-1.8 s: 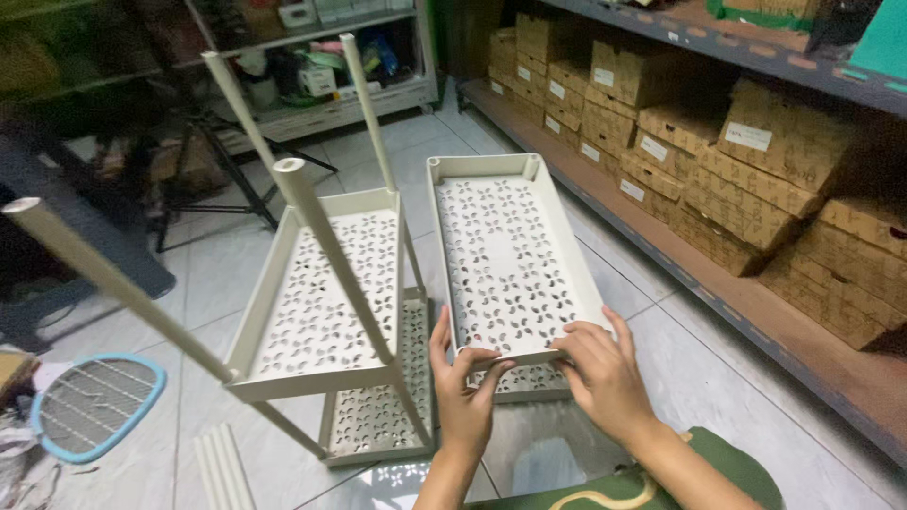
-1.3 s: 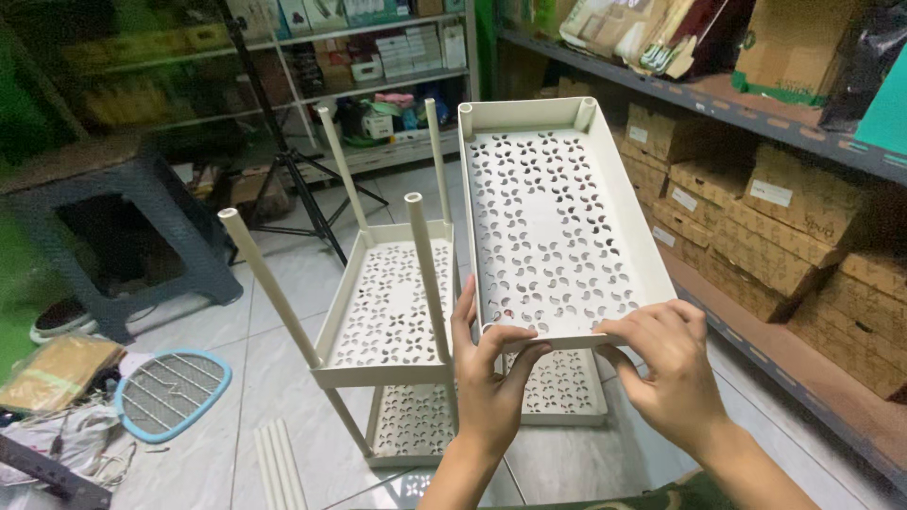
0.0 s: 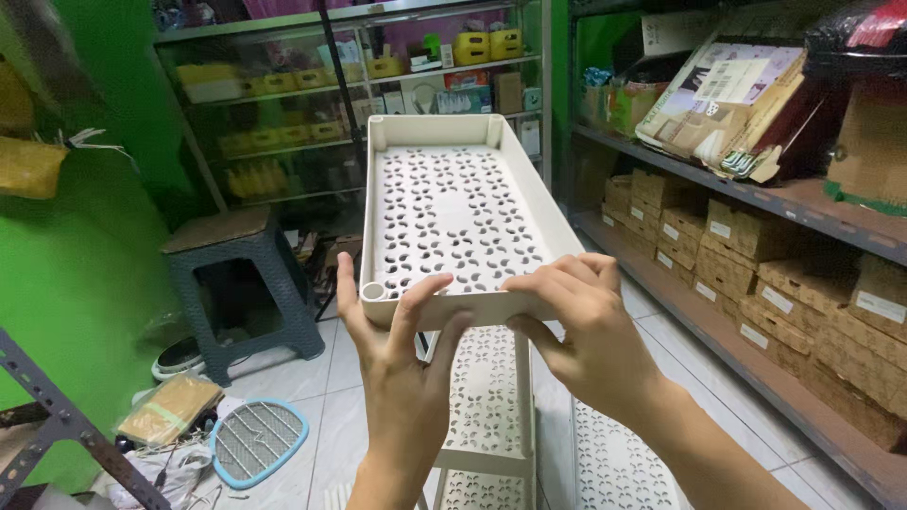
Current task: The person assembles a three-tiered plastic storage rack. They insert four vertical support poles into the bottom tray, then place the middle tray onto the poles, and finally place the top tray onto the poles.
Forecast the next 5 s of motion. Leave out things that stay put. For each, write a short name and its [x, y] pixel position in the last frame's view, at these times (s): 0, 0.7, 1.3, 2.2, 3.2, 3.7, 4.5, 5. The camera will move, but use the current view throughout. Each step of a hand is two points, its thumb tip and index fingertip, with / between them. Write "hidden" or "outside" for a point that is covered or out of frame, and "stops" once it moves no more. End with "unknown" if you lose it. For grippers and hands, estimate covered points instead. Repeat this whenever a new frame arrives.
white perforated plastic tray: [453, 220] [440, 233] [450, 232] [448, 237] [461, 238] [460, 237] [463, 245] [461, 248]
left hand: [461, 319]/[449, 282] [441, 322]/[416, 307] [485, 315]/[475, 286] [469, 309]/[476, 281] [460, 304]/[467, 277] [460, 308]/[469, 281] [502, 313]/[495, 276] [501, 320]/[508, 272]
right hand: [515, 328]/[507, 291] [486, 328]/[512, 299] [510, 316]/[526, 290] [540, 335]/[556, 273] [517, 336]/[543, 261] [521, 335]/[532, 268] [518, 334]/[535, 269] [520, 338]/[537, 260]

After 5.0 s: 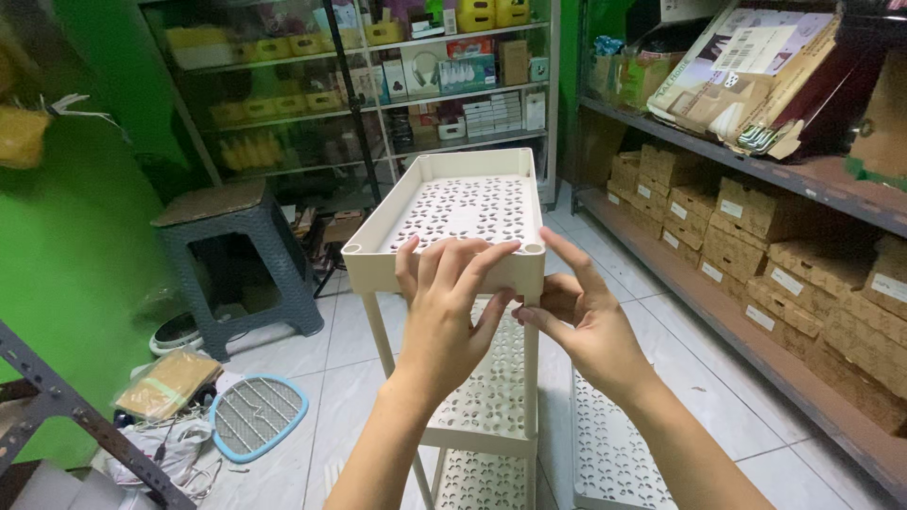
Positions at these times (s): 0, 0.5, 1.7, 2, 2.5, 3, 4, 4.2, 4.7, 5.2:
white perforated plastic tray: [462, 221] [460, 218] [481, 213] [484, 214] [483, 217] [487, 215] [488, 214] [488, 212] [479, 214] [450, 212]
white two-tier plastic rack with poles: [489, 385] [481, 381] [468, 369] [465, 375] [461, 383] [466, 383] [462, 380] [462, 380] [493, 367] [458, 368]
left hand: [504, 297]/[513, 246] [501, 291]/[510, 238] [423, 267]/[437, 234] [429, 269]/[444, 240] [445, 276]/[449, 245] [445, 268]/[446, 241] [446, 267]/[447, 242] [446, 268]/[447, 243] [454, 274]/[453, 249] [493, 266]/[485, 241]
right hand: [523, 315]/[542, 234] [524, 309]/[537, 236] [504, 328]/[509, 293] [440, 333]/[474, 271] [438, 315]/[467, 252] [446, 314]/[468, 244] [450, 312]/[472, 245] [452, 309]/[472, 246] [453, 316]/[484, 245] [498, 297]/[520, 233]

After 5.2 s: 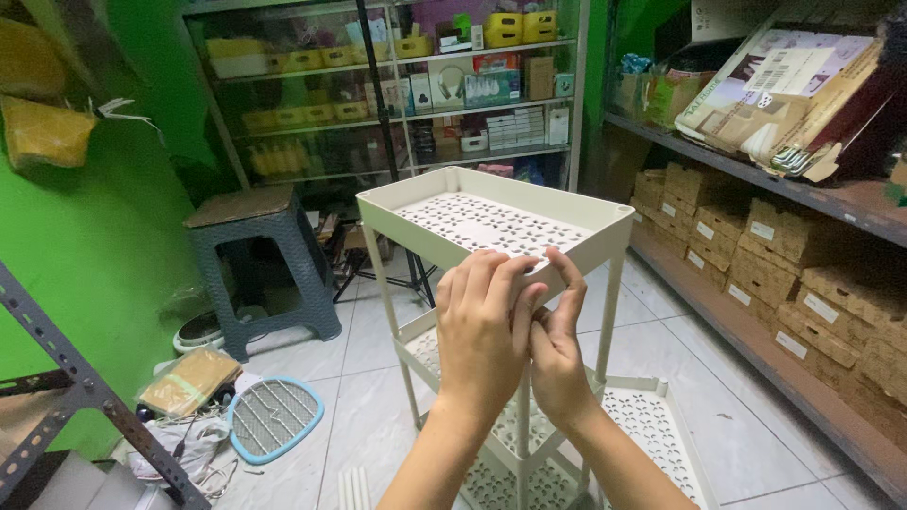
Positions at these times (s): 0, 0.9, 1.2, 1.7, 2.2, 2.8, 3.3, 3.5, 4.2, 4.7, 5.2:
white perforated plastic tray: [489, 229] [494, 232] [491, 233] [486, 244] [484, 241] [487, 244] [486, 240] [489, 241] [509, 240] [521, 241] [520, 241]
left hand: [533, 286]/[526, 261] [473, 258]/[469, 238] [478, 262]/[474, 241] [498, 275]/[497, 257] [441, 282]/[442, 267] [426, 285]/[426, 279] [423, 290]/[431, 285] [428, 292]/[449, 279] [482, 299]/[490, 280] [500, 297]/[509, 281] [495, 304]/[508, 288]
right hand: [531, 317]/[556, 253] [625, 296]/[635, 225] [604, 285]/[653, 226] [520, 301]/[514, 244] [548, 281]/[531, 249] [540, 287]/[535, 243] [495, 303]/[490, 258] [509, 299]/[508, 255] [548, 291]/[551, 241] [500, 357]/[547, 269] [499, 360]/[531, 275]

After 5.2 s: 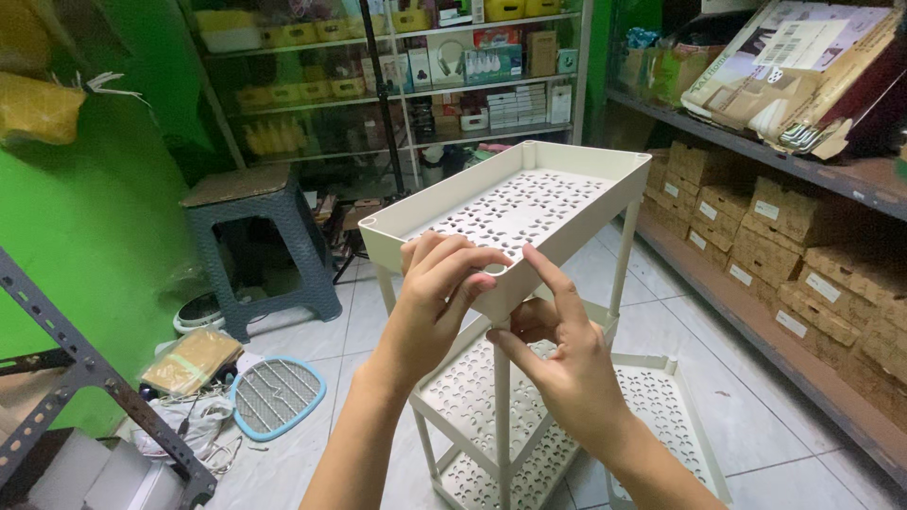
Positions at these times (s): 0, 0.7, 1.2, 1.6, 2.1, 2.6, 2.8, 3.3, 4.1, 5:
white two-tier plastic rack with poles: [507, 374] [507, 377] [504, 382] [507, 379] [505, 367] [528, 373] [539, 376] [529, 383] [529, 386] [520, 387]
left hand: [491, 279]/[504, 263] [497, 288]/[503, 266] [486, 274]/[479, 268] [528, 263]/[519, 257] [494, 255]/[484, 256] [514, 268]/[513, 259] [519, 273]/[526, 251] [534, 296]/[526, 269] [545, 298]/[533, 275] [534, 296]/[525, 270]
right hand: [495, 337]/[527, 250] [483, 350]/[516, 256] [516, 348]/[545, 254] [555, 326]/[590, 236] [527, 298]/[562, 232] [575, 266]/[600, 253] [611, 257]/[633, 243] [619, 259]/[630, 239] [512, 349]/[541, 268] [509, 339]/[539, 270]

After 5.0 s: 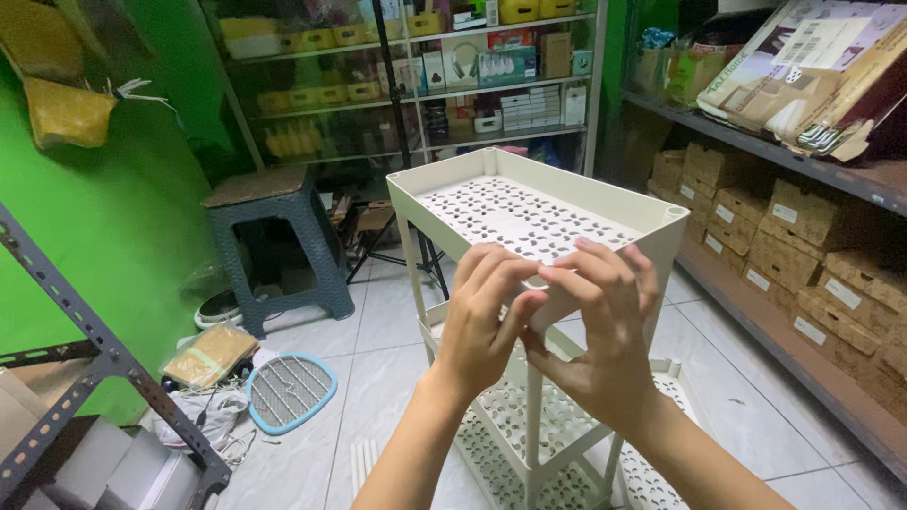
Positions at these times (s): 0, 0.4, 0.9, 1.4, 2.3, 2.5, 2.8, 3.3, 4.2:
white perforated plastic tray: [524, 224] [528, 216] [530, 218] [527, 223] [528, 223] [530, 222] [511, 228] [497, 220] [514, 218]
left hand: [543, 295]/[534, 270] [514, 287]/[518, 238] [530, 253]/[535, 201] [539, 293]/[531, 273] [545, 298]/[535, 286] [559, 306]/[535, 284] [530, 308]/[507, 284] [502, 283]/[504, 263] [488, 272]/[480, 262]
right hand: [518, 338]/[547, 271] [536, 257]/[525, 258] [511, 258]/[517, 264] [558, 291]/[549, 276] [553, 302]/[555, 286] [547, 304]/[553, 285] [590, 264]/[593, 245] [551, 273]/[555, 254] [536, 288]/[545, 264]

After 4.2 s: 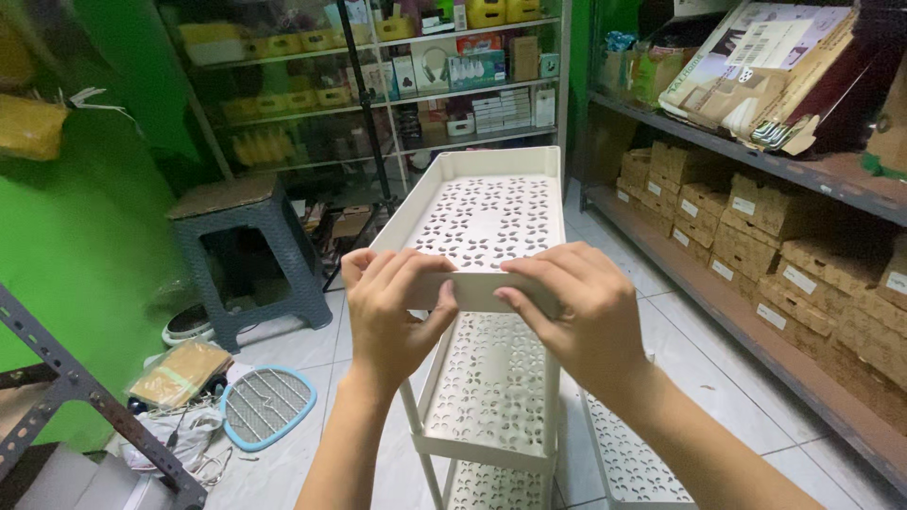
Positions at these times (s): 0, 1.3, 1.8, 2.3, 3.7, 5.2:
white perforated plastic tray: [479, 227] [490, 226] [483, 225] [472, 225] [474, 238] [457, 235]
left hand: [456, 282]/[448, 272] [537, 289]/[529, 286] [480, 285]/[472, 287] [476, 287]/[463, 278] [448, 264]/[443, 264] [574, 256]/[576, 246]
right hand: [505, 295]/[511, 271] [572, 294]/[557, 283] [528, 291]/[521, 255] [480, 300]/[480, 263] [516, 259]/[522, 239] [603, 259]/[599, 235]

